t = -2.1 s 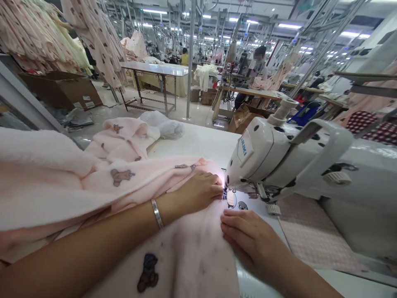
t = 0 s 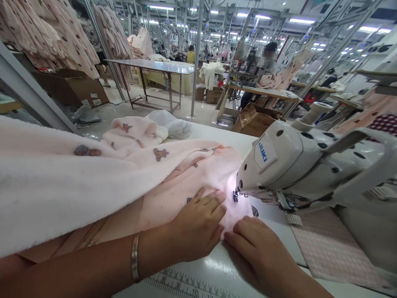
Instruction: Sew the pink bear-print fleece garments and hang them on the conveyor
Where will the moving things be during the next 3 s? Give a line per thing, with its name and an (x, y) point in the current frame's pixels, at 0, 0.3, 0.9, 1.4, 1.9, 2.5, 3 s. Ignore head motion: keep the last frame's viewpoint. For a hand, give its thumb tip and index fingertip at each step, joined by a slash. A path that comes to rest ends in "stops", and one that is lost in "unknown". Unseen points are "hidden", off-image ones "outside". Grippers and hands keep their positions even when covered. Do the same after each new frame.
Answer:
pink bear-print fleece garment: (143, 178) (145, 171) (149, 174) (149, 172) (149, 173) (148, 168) (138, 199)
left hand: (221, 227)/(227, 213) (231, 205)/(234, 181) (235, 212)/(229, 215) (234, 214)/(227, 219) (237, 210)/(231, 213) (231, 195)/(227, 194) (213, 240)/(207, 232)
right hand: (232, 243)/(228, 246) (238, 215)/(237, 215) (240, 227)/(236, 224) (247, 220)/(242, 221) (250, 211)/(245, 201) (253, 206)/(247, 198) (242, 247)/(232, 237)

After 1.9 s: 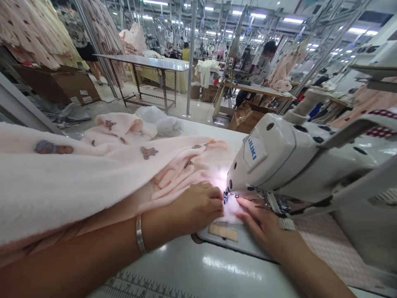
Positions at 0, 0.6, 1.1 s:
pink bear-print fleece garment: (131, 174) (131, 169) (115, 204)
left hand: (226, 212)/(220, 215) (221, 195)/(217, 195) (200, 247)/(194, 238)
right hand: (241, 212)/(236, 201) (245, 207)/(239, 198) (229, 254)/(219, 244)

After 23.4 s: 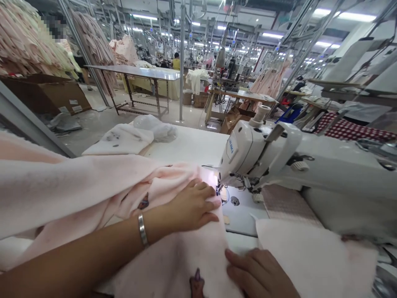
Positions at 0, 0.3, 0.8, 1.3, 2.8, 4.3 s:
pink bear-print fleece garment: (130, 190) (131, 197) (127, 194) (125, 186) (78, 221) (0, 243)
left hand: (220, 219)/(221, 207) (224, 249)/(225, 217) (231, 294)/(229, 255) (217, 231)/(222, 206) (200, 248)/(197, 240) unknown
right hand: (240, 282)/(228, 271) (247, 289)/(233, 283) outside/(232, 290) (234, 241)/(222, 237) (214, 289)/(238, 292) outside

